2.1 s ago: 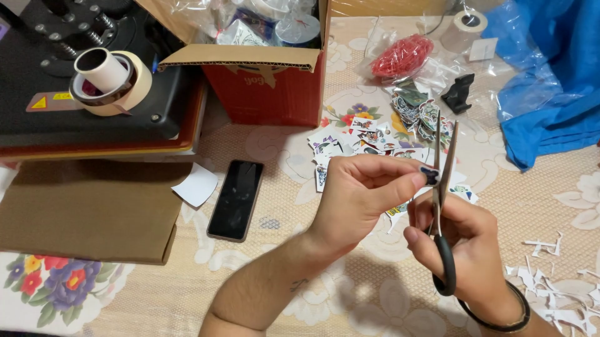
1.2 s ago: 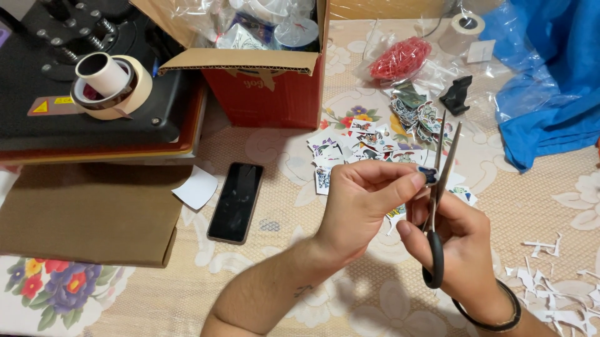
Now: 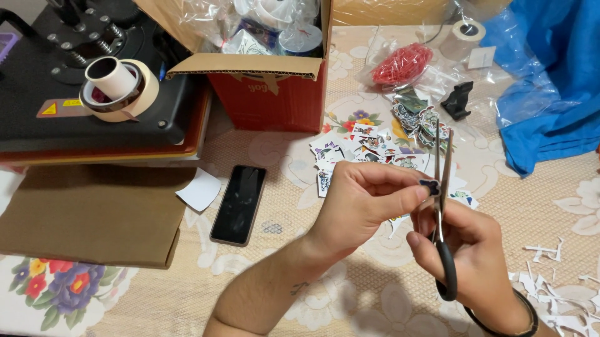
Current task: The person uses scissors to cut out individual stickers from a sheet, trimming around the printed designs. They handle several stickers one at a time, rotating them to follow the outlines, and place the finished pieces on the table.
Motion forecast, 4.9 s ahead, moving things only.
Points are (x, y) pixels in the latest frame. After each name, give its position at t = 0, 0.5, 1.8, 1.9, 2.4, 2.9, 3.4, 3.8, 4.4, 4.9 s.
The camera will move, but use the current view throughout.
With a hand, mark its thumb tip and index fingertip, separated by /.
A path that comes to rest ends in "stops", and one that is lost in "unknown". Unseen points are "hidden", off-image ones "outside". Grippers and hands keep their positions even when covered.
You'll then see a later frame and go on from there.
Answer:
black-handled scissors: (439, 213) (438, 212) (425, 209) (426, 209) (426, 209) (426, 209) (426, 208) (426, 209) (503, 240) (511, 243)
small dark blue sticker: (429, 186) (427, 188) (418, 184) (418, 184) (419, 184) (419, 184) (419, 184) (420, 186) (423, 183) (451, 178)
left hand: (426, 195)/(434, 185) (421, 192)/(422, 183) (414, 183)/(398, 148) (413, 183)/(396, 150) (414, 183)/(393, 154) (414, 181)/(391, 156) (412, 182)/(390, 158) (413, 182)/(390, 159) (419, 183)/(407, 155) (447, 180)/(445, 170)
right hand: (409, 232)/(428, 240) (409, 234)/(426, 241) (395, 232)/(414, 235) (395, 231)/(415, 236) (397, 231)/(415, 237) (397, 231)/(414, 235) (396, 232)/(413, 235) (397, 232)/(414, 236) (471, 249)/(488, 253) (495, 257)/(500, 231)

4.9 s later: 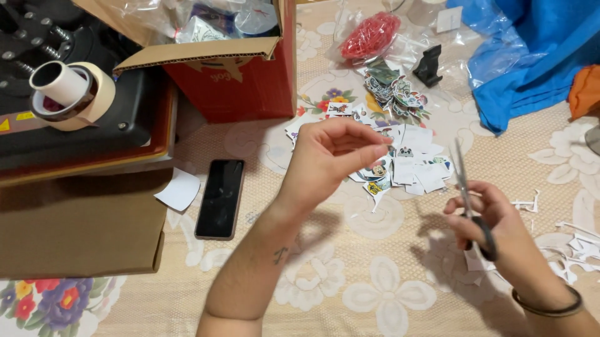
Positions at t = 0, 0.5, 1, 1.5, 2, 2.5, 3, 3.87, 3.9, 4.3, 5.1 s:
black-handled scissors: (468, 203) (391, 225) (396, 230) (392, 230) (394, 233) (392, 229) (394, 223) (423, 144) (431, 145) (451, 159) (402, 179)
sticker with three blue-shirted figures: hidden hidden hidden hidden (298, 151) (291, 144) (312, 132) (381, 154) (377, 155) (377, 159) (373, 159)
left hand: (385, 151)/(382, 141) (365, 94)/(365, 94) (332, 102)/(334, 102) (315, 134)/(314, 128) (308, 169)/(301, 125) (288, 145)/(283, 124) (311, 131)/(309, 128) (378, 143)/(384, 137) (378, 144)/(384, 137) (397, 162)/(369, 182) (385, 156)/(371, 181)
right hand: (453, 219)/(457, 194) (383, 245)/(388, 225) (389, 249)/(394, 228) (388, 253)/(394, 230) (388, 255)/(393, 232) (387, 254)/(393, 230) (385, 249)/(392, 227) (390, 171)/(409, 141) (394, 171)/(414, 141) (407, 186)/(430, 163) (368, 198)/(385, 202)

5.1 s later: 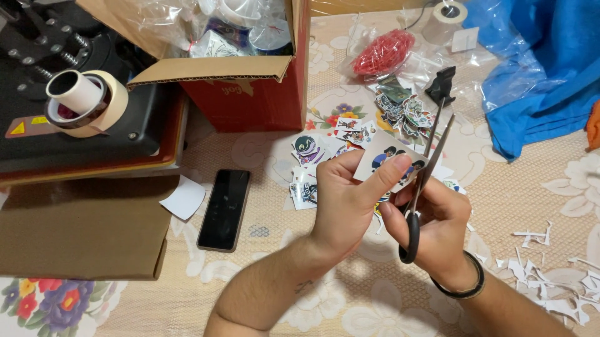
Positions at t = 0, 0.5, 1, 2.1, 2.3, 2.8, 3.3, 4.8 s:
black-handled scissors: (419, 185) (425, 188) (446, 193) (453, 211) (454, 217) (458, 234) (456, 235) (454, 221)
sticker with three blue-shirted figures: (393, 163) (396, 163) (419, 161) (423, 178) (425, 180) (425, 189) (426, 193) (432, 195)
left hand: (405, 160)/(389, 185) (410, 162)/(392, 180) (426, 176)/(410, 196) (428, 190)/(429, 182) (427, 194)/(427, 187) (428, 205)/(428, 199) (428, 211)/(425, 206) (437, 208)/(429, 212)
right hand: (382, 203)/(399, 208) (389, 208)/(405, 214) (408, 213)/(424, 220) (425, 234)/(434, 235) (430, 240)/(439, 243) (438, 260)/(448, 265) (434, 259)/(446, 264) (428, 244)/(437, 245)

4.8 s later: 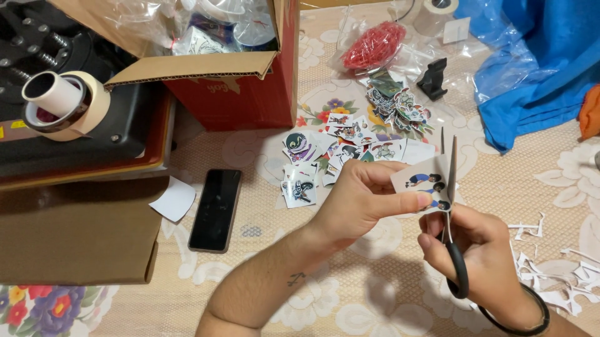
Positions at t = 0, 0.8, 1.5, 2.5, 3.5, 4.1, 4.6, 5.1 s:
black-handled scissors: (448, 213) (458, 228) (464, 230) (458, 221) (458, 228) (453, 232) (450, 223) (450, 222)
sticker with three blue-shirted figures: (424, 187) (430, 200) (437, 199) (437, 199) (434, 194) (431, 191) (430, 194) (432, 197)
left hand: (429, 201)/(421, 205) (433, 216)/(424, 216) (436, 198)/(432, 208) (439, 202)/(406, 221) (430, 193)/(430, 190) (426, 185)/(428, 184) (432, 193)/(431, 196) (433, 196)/(431, 199)
right hand: (422, 237)/(432, 238) (437, 253)/(445, 256) (443, 258)/(453, 260) (434, 240)/(441, 245) (437, 250)/(446, 254) (431, 257)/(443, 263) (427, 242)/(435, 246) (426, 241)/(434, 244)

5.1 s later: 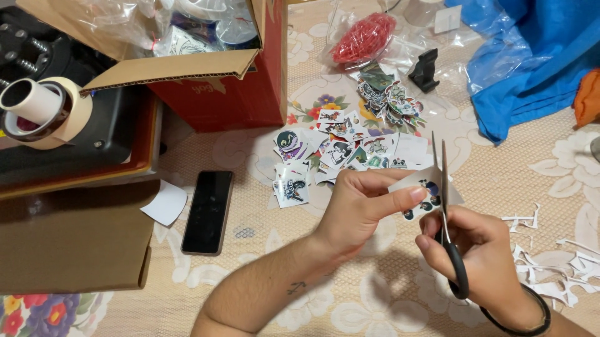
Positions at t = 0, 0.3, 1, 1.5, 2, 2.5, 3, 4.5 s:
black-handled scissors: (443, 217) (447, 222) (454, 239) (449, 226) (445, 220) (449, 221) (454, 239) (447, 235)
sticker with three blue-shirted figures: (422, 194) (420, 195) (417, 209) (420, 191) (420, 195) (423, 198) (418, 207) (413, 202)
left hand: (423, 193)/(421, 196) (421, 198)/(416, 201) (420, 213)/(415, 212) (419, 196)/(421, 198) (421, 202)/(420, 204) (423, 206)/(422, 205) (418, 217)/(412, 215) (417, 207)/(410, 209)
right hand: (420, 238)/(427, 241) (423, 243)/(432, 247) (437, 268)/(450, 270) (424, 249)/(434, 253) (420, 243)/(429, 244) (424, 243)/(433, 245) (436, 264)/(446, 267) (425, 260)/(437, 264)

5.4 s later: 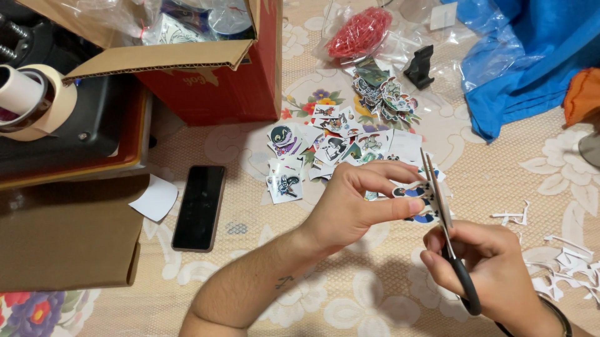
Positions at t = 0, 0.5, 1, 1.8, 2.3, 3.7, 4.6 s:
black-handled scissors: (444, 229) (445, 228) (444, 227) (451, 226) (452, 228) (421, 207) (417, 201)
sticker with three blue-shirted figures: (417, 200) (419, 206) (421, 211) (424, 209) (423, 203) (397, 180) (392, 176)
left hand: (420, 206)/(411, 211) (423, 212)/(408, 219) (425, 218)/(419, 217) (424, 211)/(417, 211) (419, 200)/(414, 199) (408, 184)/(397, 198) (400, 179)/(387, 194)
right hand: (422, 255)/(435, 260) (423, 253)/(433, 257) (422, 251)/(432, 255) (429, 249)/(441, 253) (429, 251)/(443, 256) (391, 228)/(413, 234) (386, 221)/(403, 225)

